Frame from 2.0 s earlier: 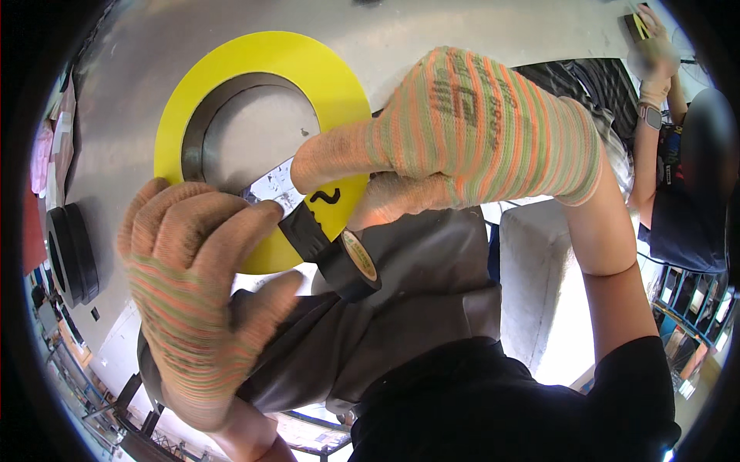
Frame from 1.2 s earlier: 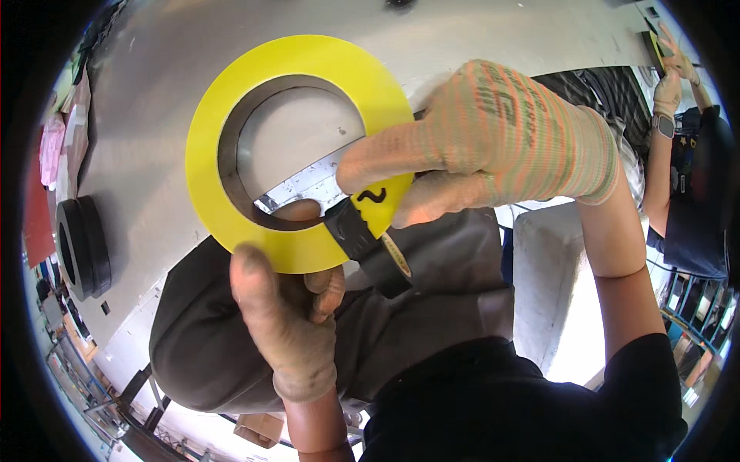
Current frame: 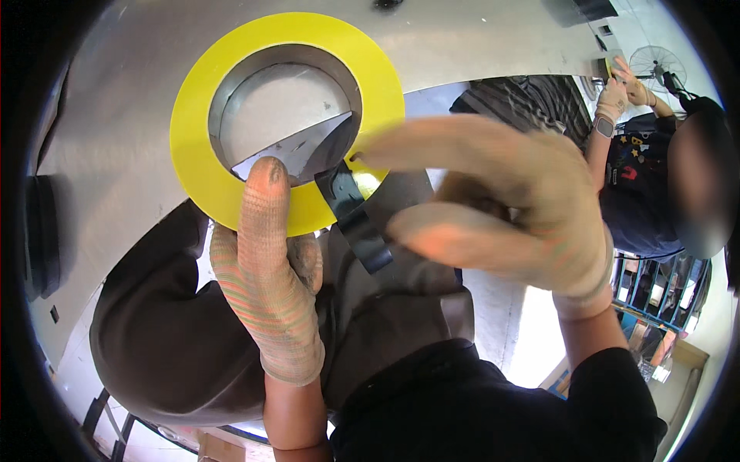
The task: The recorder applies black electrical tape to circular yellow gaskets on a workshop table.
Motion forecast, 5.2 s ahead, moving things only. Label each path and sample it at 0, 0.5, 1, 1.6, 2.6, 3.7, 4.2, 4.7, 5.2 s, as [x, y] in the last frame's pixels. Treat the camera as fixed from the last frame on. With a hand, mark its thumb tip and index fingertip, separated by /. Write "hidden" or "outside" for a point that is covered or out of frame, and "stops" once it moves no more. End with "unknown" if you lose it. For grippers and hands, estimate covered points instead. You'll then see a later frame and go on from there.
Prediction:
yellow ring gasket: [287, 124] [288, 136] [282, 170] [266, 171] [285, 170] [309, 156] [307, 164] [302, 141] [314, 162]
black tape roll with tan core: [368, 243] [359, 244] [282, 198] [267, 197] [318, 190] [344, 176] [308, 177] [429, 274] [315, 163]
left hand: [264, 157]/[288, 185] [246, 178]/[291, 199] [226, 196]/[248, 196] [234, 237]/[238, 207] [238, 218]/[281, 227] [263, 195]/[288, 199] [253, 208]/[280, 200] [246, 167]/[282, 196] [256, 197]/[289, 206]
right hand: [405, 245]/[384, 163] [363, 268]/[354, 251] [316, 239]/[296, 191] [330, 228]/[291, 187] [320, 251]/[316, 221] [368, 260]/[343, 232] [450, 172]/[393, 189] [476, 285]/[414, 296] [366, 193]/[323, 150]

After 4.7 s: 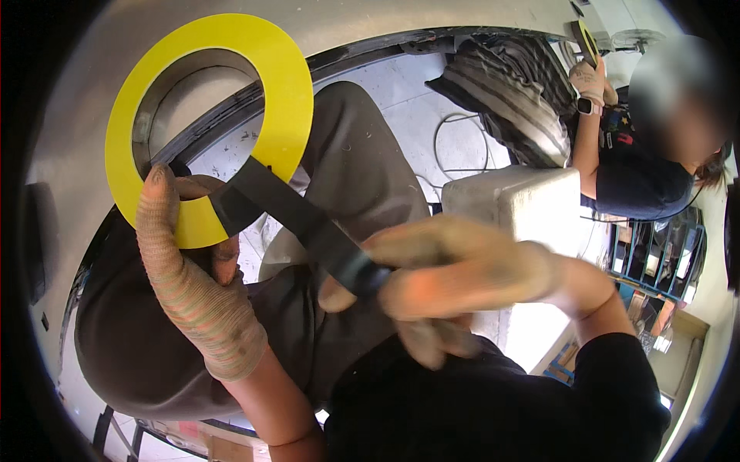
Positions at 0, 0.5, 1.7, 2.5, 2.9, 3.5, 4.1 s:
yellow ring gasket: [209, 131] [229, 149] [203, 87] [190, 72] [180, 61] stops
black tape roll with tan core: [350, 262] [238, 149] [302, 150] [287, 150] [276, 149] [244, 145] [238, 161]
black-handled knife: hidden hidden hidden hidden outside outside [323, 155]
left hand: [147, 171]/[196, 191] [165, 197]/[211, 200] [131, 142]/[186, 132] [149, 197]/[163, 124] [147, 245]/[130, 203] [283, 137]/[227, 101] [274, 136]/[224, 119]
right hand: [391, 278]/[342, 289] [287, 173]/[245, 135] [314, 174]/[289, 128] [236, 183]/[209, 128] outside outside [381, 181]/[369, 201]

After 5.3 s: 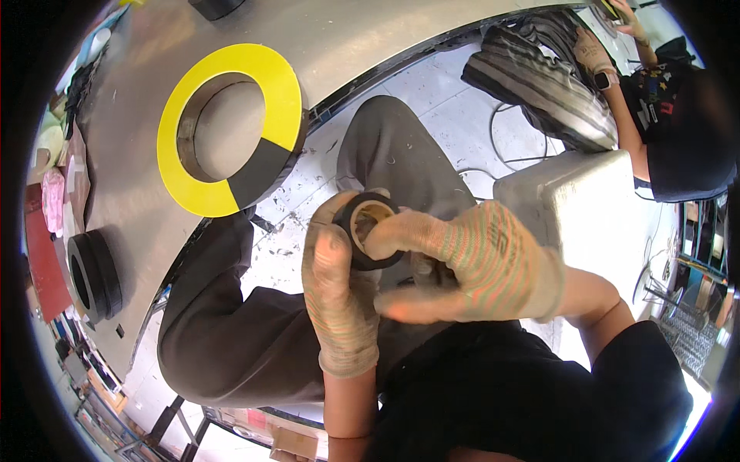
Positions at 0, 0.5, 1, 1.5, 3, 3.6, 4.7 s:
yellow ring gasket: [230, 129] [230, 129] [230, 129] [210, 119] [225, 167] stops
black tape roll with tan core: [370, 230] [181, 65] [181, 15] [221, 53] [273, 209] [298, 215] [72, 186]
left hand: [325, 244]/[352, 198] [300, 213]/[308, 155] [389, 195]/[336, 157] [188, 204]/[192, 146] [211, 306]/[169, 257] [227, 349]/[186, 316] [53, 265]/[58, 161]
right hand: [397, 299]/[381, 251] [234, 106]/[205, 67] [223, 66]/[202, 26] [285, 84]/[237, 55] [312, 287]/[268, 221] [322, 283]/[299, 235] [124, 258]/[100, 214]

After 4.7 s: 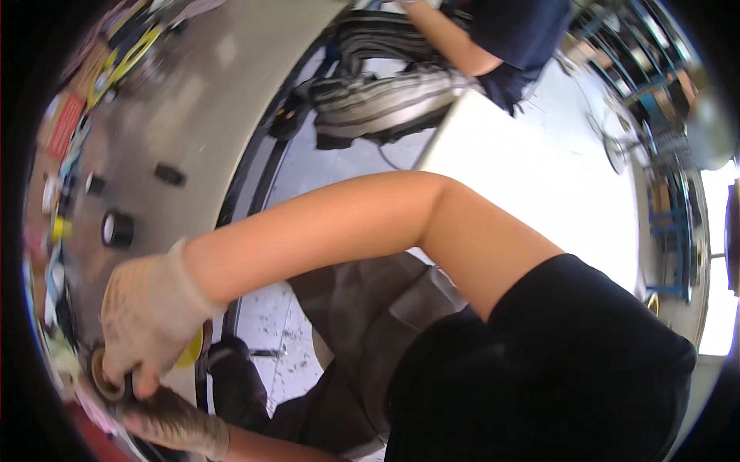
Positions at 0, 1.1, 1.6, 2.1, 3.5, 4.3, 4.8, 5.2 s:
yellow ring gasket: [187, 346] [187, 346] [187, 346] [187, 346] [170, 309] [168, 312] [168, 319] [167, 310]
black tape roll with tan core: [109, 374] [243, 395] [253, 361] [249, 346] [231, 328] stops
left hand: [115, 414]/[91, 366] [212, 388]/[208, 380] [203, 332]/[193, 329] [202, 330]/[190, 328] [210, 344]/[182, 333] [221, 342]/[191, 330] [223, 350]/[189, 336] [216, 339]/[191, 330]
right hand: [150, 398]/[130, 384] [285, 416]/[258, 391] [289, 391]/[275, 376] [276, 369]/[265, 353] [200, 300]/[186, 309] [209, 277]/[185, 290] [222, 301]/[199, 301] [225, 300]/[199, 298]

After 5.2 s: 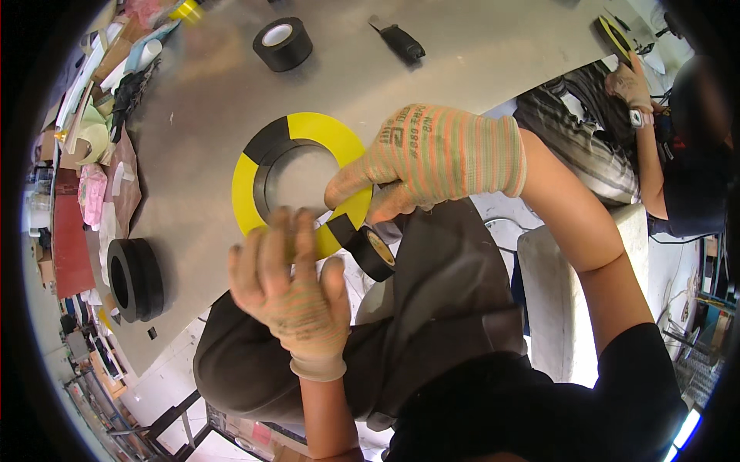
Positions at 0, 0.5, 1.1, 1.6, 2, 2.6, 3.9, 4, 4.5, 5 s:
yellow ring gasket: [302, 185] [310, 207] [312, 222] [309, 218] [314, 205] [312, 209] [307, 218] [307, 217] [311, 219] [314, 242]
black tape roll with tan core: [371, 253] [371, 253] [382, 297] [380, 289] [376, 285] [376, 285] [376, 285] [376, 285] [381, 297] [344, 243]
left hand: [328, 251]/[303, 221] [279, 254]/[325, 228] [294, 252]/[334, 255] [290, 246]/[320, 252] [287, 241]/[326, 246] [279, 267]/[304, 259] [291, 250]/[327, 247] [293, 250]/[328, 248] [292, 249]/[327, 248] [297, 272]/[338, 275]
right hand: [380, 223]/[340, 195] [392, 240]/[351, 214] [390, 317]/[394, 286] [387, 318]/[381, 287] [409, 230]/[372, 210] [390, 245]/[347, 223] [384, 251]/[347, 219] [393, 257]/[358, 221] [384, 317]/[387, 288] [366, 278]/[353, 249]

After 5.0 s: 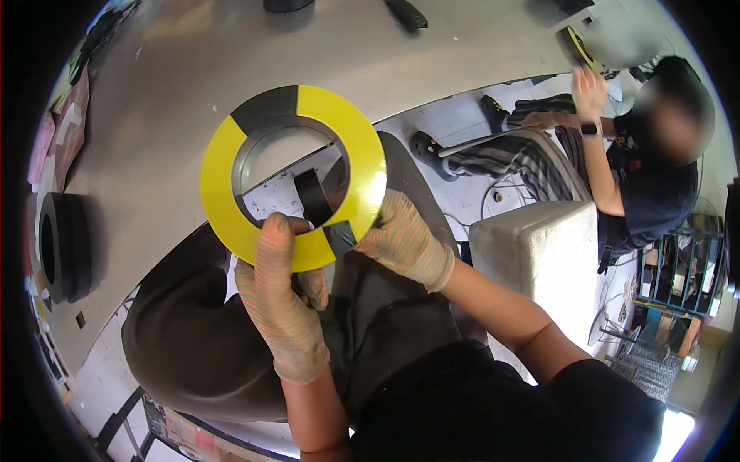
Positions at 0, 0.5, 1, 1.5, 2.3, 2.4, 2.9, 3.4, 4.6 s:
yellow ring gasket: [293, 178] [283, 188] [267, 192] [314, 189] [282, 168] [283, 176] [324, 197] [272, 143] [294, 141]
black tape roll with tan core: [313, 198] [293, 199] [285, 201] [324, 191] [376, 238] [384, 282] [345, 196] [317, 96] [408, 94]
left hand: [266, 215]/[307, 230] [258, 230]/[295, 225] [251, 236]/[280, 215] [282, 221]/[309, 226] [255, 200]/[293, 213] [248, 206]/[288, 223] [287, 231]/[316, 236] [237, 164]/[264, 161] [230, 159]/[270, 162]
right hand: [334, 241]/[320, 208] [345, 225]/[321, 208] [323, 266]/[281, 217] [332, 218]/[317, 184] [422, 273]/[378, 244] [419, 318]/[388, 311] [371, 211]/[320, 189] [365, 140]/[331, 82] [486, 128]/[400, 168]

